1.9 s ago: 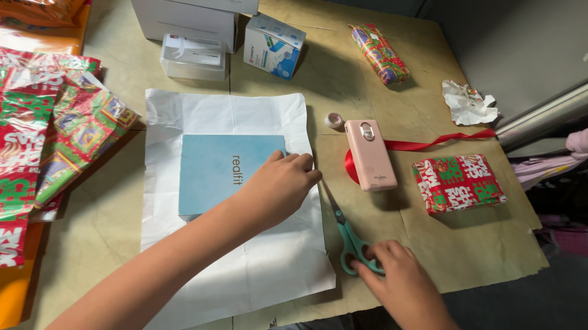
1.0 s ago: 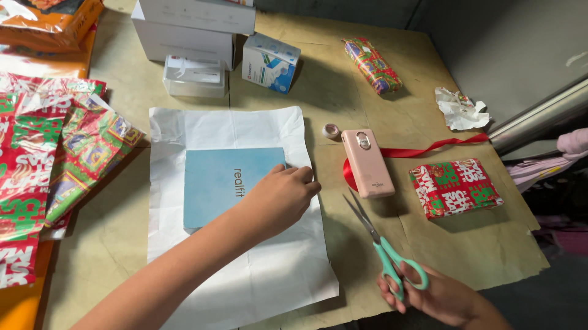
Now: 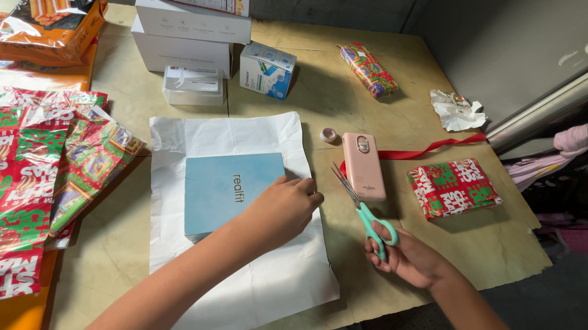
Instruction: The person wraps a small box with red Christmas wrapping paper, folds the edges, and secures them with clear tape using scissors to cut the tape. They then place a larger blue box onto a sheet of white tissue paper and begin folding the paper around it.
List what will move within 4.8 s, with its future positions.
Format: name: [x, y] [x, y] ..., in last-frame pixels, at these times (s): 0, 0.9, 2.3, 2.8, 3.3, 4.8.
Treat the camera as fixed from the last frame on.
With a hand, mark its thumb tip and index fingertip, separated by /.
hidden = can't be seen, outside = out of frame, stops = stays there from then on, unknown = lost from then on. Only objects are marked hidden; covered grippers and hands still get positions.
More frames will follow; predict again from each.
scissors with teal handles: [364, 211] [370, 218] [371, 221] [364, 240] hidden [362, 241]
left hand: [307, 211]/[313, 206] [316, 223]/[322, 216] [312, 231]/[318, 224] [324, 217]/[329, 207] [334, 221]/[342, 204] [305, 209]/[321, 194]
right hand: [379, 224]/[377, 240] [383, 236]/[387, 253] [386, 247]/[388, 255] [381, 274]/[394, 255] [350, 210]/[327, 218] [358, 177]/[367, 160]

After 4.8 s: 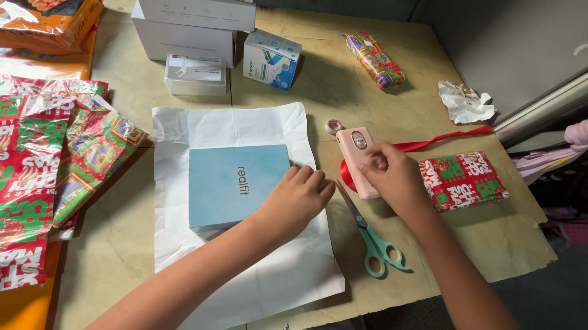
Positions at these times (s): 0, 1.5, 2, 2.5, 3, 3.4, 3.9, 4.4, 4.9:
scissors with teal handles: [367, 233] [377, 242] [380, 223] [367, 205] [365, 209] [366, 230] [360, 244] stops
left hand: [309, 200]/[325, 185] [308, 198]/[318, 189] [308, 199]/[320, 189] [309, 200]/[320, 191] [307, 192]/[317, 184] [314, 185]/[323, 174] [330, 204]/[342, 188] [324, 203]/[335, 193] [320, 199]/[342, 171]
right hand: [363, 168]/[372, 151] [396, 278]/[399, 274] [400, 238]/[389, 255] [384, 219]/[380, 234] [381, 233]/[380, 246] [379, 259]/[398, 247] [356, 218]/[340, 206] [373, 188]/[361, 185] [363, 167]/[364, 148]

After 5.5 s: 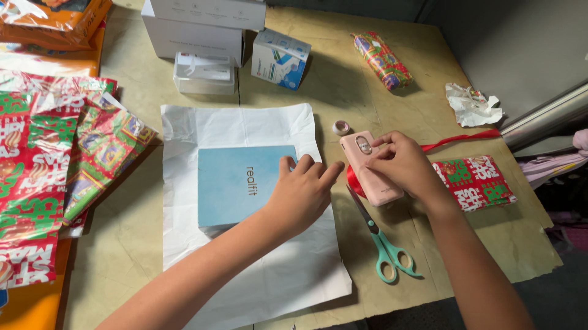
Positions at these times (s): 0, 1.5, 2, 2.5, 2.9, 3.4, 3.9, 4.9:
scissors with teal handles: [379, 237] [383, 252] [376, 245] [369, 206] [365, 203] [363, 194] [376, 238] [375, 240]
left hand: [322, 191]/[339, 163] [320, 187]/[331, 162] [321, 185]/[333, 162] [320, 196]/[334, 167] [321, 196]/[333, 168] [327, 197]/[341, 168] [335, 198]/[344, 171] [337, 201]/[352, 166]
right hand: [368, 163]/[374, 146] [393, 287]/[405, 276] [396, 279]/[386, 286] [389, 228]/[372, 238] [382, 228]/[377, 234] [382, 211]/[375, 224] [389, 269]/[405, 259] [371, 186]/[361, 191]

